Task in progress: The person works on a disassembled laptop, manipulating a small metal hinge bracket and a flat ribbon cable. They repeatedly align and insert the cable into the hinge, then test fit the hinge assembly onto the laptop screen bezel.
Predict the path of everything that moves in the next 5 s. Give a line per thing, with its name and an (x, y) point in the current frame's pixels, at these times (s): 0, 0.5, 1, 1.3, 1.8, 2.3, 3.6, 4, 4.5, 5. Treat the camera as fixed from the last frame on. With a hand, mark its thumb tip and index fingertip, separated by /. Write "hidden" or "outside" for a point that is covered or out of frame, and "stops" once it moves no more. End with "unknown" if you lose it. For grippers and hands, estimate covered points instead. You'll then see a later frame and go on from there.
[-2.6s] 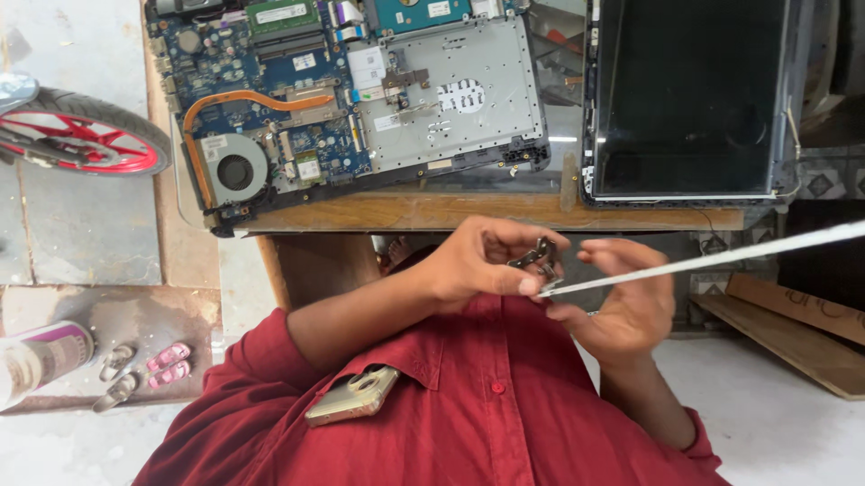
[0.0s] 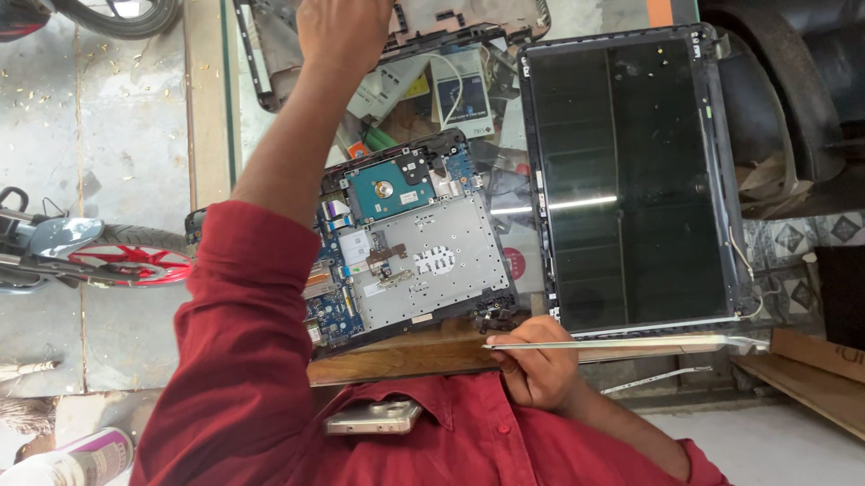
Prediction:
metal hinge bracket with long rail: (520, 344) (521, 355) (564, 371) (562, 380) (803, 441) outside outside outside outside outside
right hand: (492, 348)/(493, 340) (505, 356)/(498, 347) (557, 384)/(564, 364) (561, 392)/(564, 369) (793, 450)/(784, 434) outside outside outside outside outside

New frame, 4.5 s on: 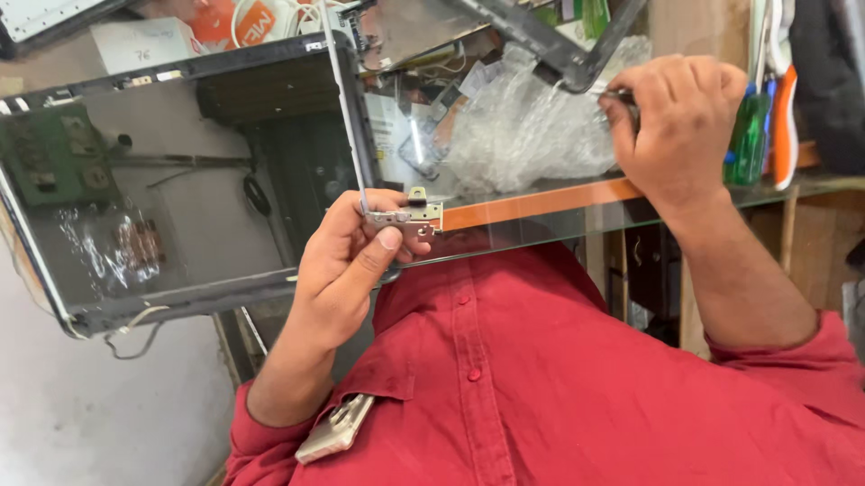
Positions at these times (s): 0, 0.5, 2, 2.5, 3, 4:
metal hinge bracket with long rail: (399, 216) (548, 186) (514, 216) (484, 207) (476, 157) (571, 52)
bent metal tweezers: (608, 94) (647, 76) (612, 70) stops
left hand: (388, 232)/(402, 206) (543, 201)/(548, 174) (508, 234)/(513, 207) (480, 224)/(482, 195) (481, 173)/(478, 146) (578, 59)/(569, 28)
right hand: (609, 109)/(627, 102) (662, 96)/(673, 50) unknown

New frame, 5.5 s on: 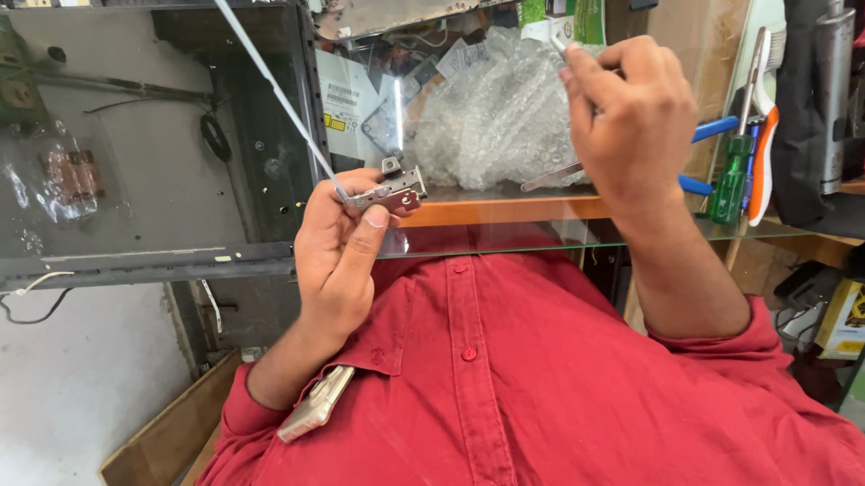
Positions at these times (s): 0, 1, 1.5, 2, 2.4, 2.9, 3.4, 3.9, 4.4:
metal hinge bracket with long rail: (378, 194) (399, 196) (344, 192) (177, 187) (191, 180) (351, 147) (343, 145) (269, 131) (295, 153)
laptop bottom case: (392, 14) (392, 14) hidden hidden hidden outside (579, 23) (562, 70) (525, 87)
blue-handled cutters: (703, 151) (703, 151) (672, 168) (687, 142) (700, 118) (719, 83) stops
bent metal tweezers: (565, 51) hidden hidden hidden hidden outside outside hidden hidden
flat metal pry tool: (554, 175) (554, 175) (644, 125) (660, 99) (677, 70) (706, 22) (706, 22) hidden hidden
left hand: (375, 212)/(379, 185) (397, 214)/(399, 185) (341, 211)/(341, 184) (180, 211)/(180, 194) (189, 200)/(191, 177) (346, 165)/(351, 144) (339, 162)/(344, 144) (259, 149)/(264, 137) (288, 166)/(290, 150)
right hand: (573, 75)/(571, 62) (601, 67)/(629, 33) (512, 177)/(541, 105) (616, 124)/(606, 96) (665, 62)/(661, 54) (454, 23)/(448, 2) (578, 96)/(584, 96) (696, 152)/(682, 159) (683, 157)/(679, 161)

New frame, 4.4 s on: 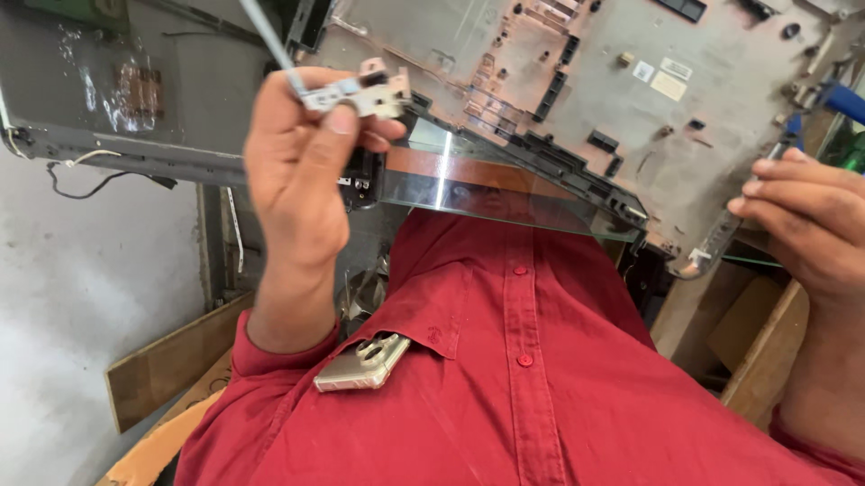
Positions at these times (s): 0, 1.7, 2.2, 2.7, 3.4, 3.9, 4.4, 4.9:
metal hinge bracket with long rail: (345, 96) (544, 140) (634, 226) (650, 211) (636, 190) (632, 198) (645, 186) (656, 170)
laptop bottom case: (595, 88) (525, 59) stops
left hand: (335, 108)/(340, 92) (537, 158)/(542, 138) (633, 244)/(641, 212) (640, 231)/(652, 201) (604, 199)/(611, 182) (602, 206)/(609, 189) (612, 190)/(622, 172) (626, 175)/(630, 155)
right hand: (754, 194)/(749, 197) (815, 119)/(825, 122) (660, 244)/(658, 219) (642, 229)/(665, 202) (632, 203)/(656, 192) (625, 205)/(659, 204) (646, 199)/(665, 191) (656, 185)/(677, 178)

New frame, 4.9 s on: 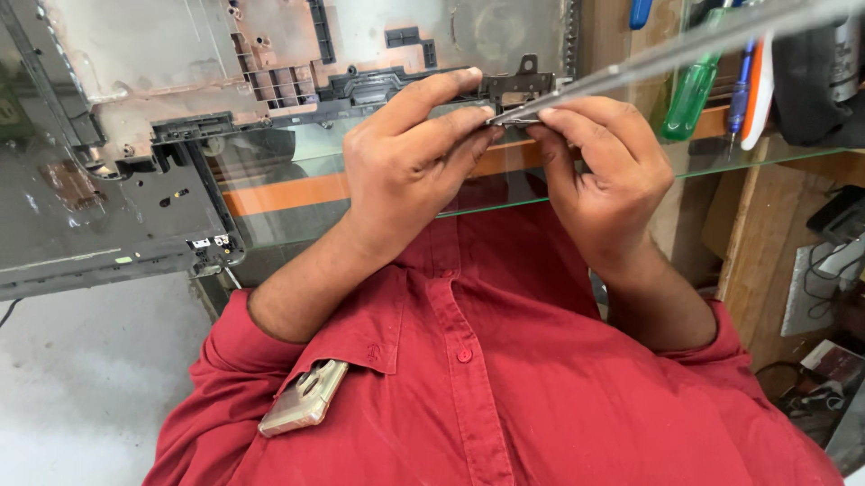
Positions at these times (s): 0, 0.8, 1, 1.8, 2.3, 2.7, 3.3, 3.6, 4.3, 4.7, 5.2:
metal hinge bracket with long rail: (524, 111) (537, 105) (537, 98) (567, 59) (548, 77) (542, 93) (533, 111) (518, 143) (535, 85) (536, 88) (499, 83)
left hand: (493, 128)/(485, 108) (504, 122)/(498, 99) (506, 121)/(494, 99) (529, 101)/(514, 69) (516, 111)/(502, 84) (511, 123)/(492, 96) (507, 139)/(487, 116) (496, 169)/(496, 154) (509, 161)/(480, 103) (491, 145)/(477, 93) (472, 195)/(423, 114)
right hand: (538, 124)/(551, 111) (553, 121)/(560, 107) (554, 111)/(565, 105) (611, 74)/(618, 60) (576, 88)/(596, 76) (559, 104)/(592, 97) (548, 117)/(585, 100) (540, 206)/(560, 131) (562, 73)/(578, 61) (554, 76)/(577, 69) (546, 64)/(571, 46)

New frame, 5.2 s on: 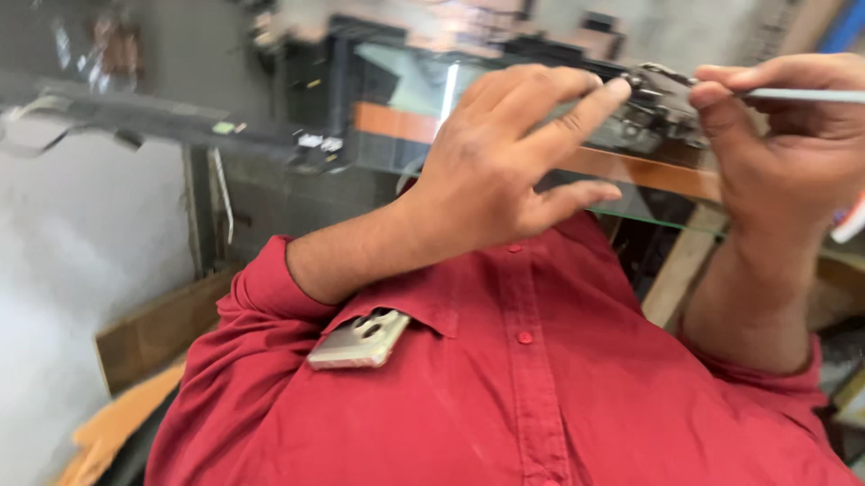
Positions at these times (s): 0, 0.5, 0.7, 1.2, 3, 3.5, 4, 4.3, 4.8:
metal hinge bracket with long rail: (669, 92) (391, 18) outside (285, 7) (244, 19) (243, 9) (243, 6) (267, 11) (259, 3)
left hand: (600, 191)/(612, 88) (198, 18)/outside (201, 43)/outside (274, 70)/(241, 7) (221, 52)/(193, 11) (219, 55)/(221, 27) (232, 55)/(214, 21) (245, 60)/(228, 26) (242, 49)/(220, 37)
right hand: (702, 94)/(738, 85) outside outside outside unknown

